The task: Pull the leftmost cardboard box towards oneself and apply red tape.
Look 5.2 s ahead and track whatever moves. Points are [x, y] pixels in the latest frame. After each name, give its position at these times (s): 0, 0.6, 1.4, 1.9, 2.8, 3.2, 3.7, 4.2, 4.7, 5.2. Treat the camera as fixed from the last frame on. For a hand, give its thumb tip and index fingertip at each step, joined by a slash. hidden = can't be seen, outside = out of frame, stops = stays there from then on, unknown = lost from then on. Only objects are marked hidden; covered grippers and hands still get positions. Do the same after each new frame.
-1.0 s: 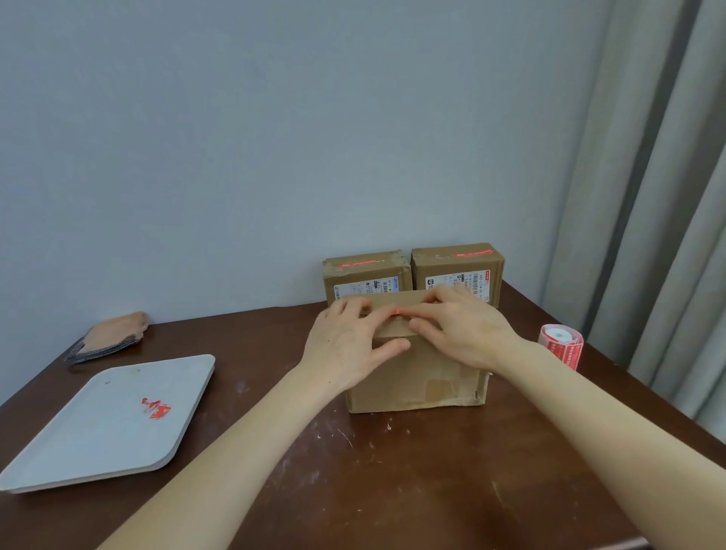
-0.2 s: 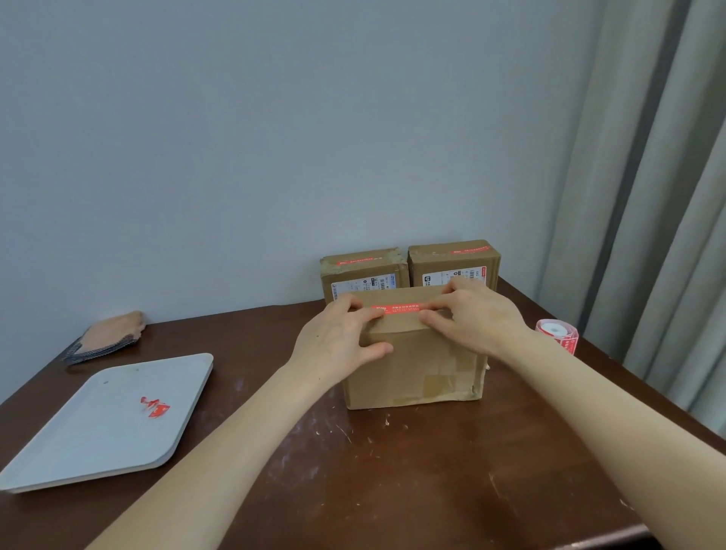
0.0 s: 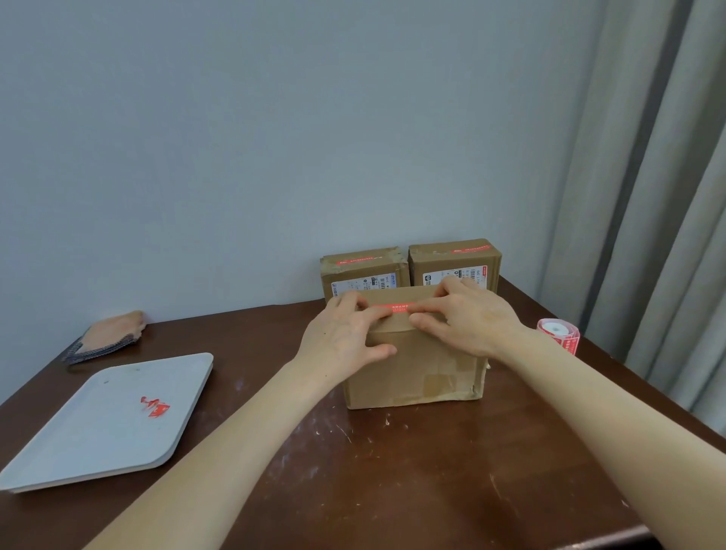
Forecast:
left hand: [400, 342]/[395, 296] [400, 345]/[390, 289] [394, 345]/[386, 294] [393, 341]/[381, 299] [393, 344]/[387, 301] [392, 342]/[380, 303] [389, 345]/[384, 301] [387, 339]/[375, 301] [396, 344]/[382, 293] [392, 341]/[375, 289]
right hand: [408, 309]/[402, 301] [412, 301]/[407, 290] [413, 304]/[409, 301] [417, 302]/[417, 310] [401, 333]/[403, 300] [404, 337]/[415, 302] [404, 339]/[411, 300] [406, 340]/[417, 303] [406, 346]/[419, 297] [410, 343]/[422, 293]

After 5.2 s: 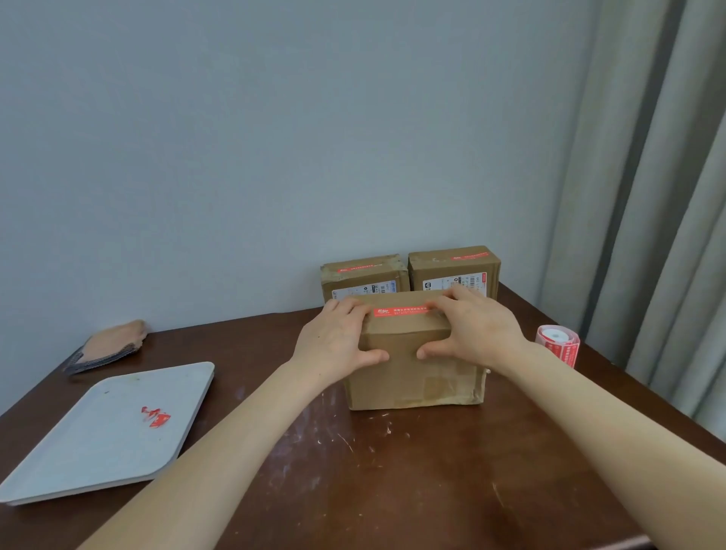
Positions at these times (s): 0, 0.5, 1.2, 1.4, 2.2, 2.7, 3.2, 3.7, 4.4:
left hand: [392, 348]/[375, 297] [387, 349]/[383, 303] [396, 352]/[382, 302] [396, 352]/[381, 299] [388, 348]/[383, 305] [397, 351]/[391, 294] [397, 354]/[381, 299] [390, 347]/[382, 306] [371, 313]/[344, 286]
right hand: [410, 350]/[422, 300] [413, 350]/[422, 308] [410, 352]/[417, 302] [410, 352]/[418, 301] [419, 350]/[422, 307] [414, 352]/[420, 290] [411, 351]/[417, 302] [416, 350]/[422, 309] [434, 339]/[466, 270]

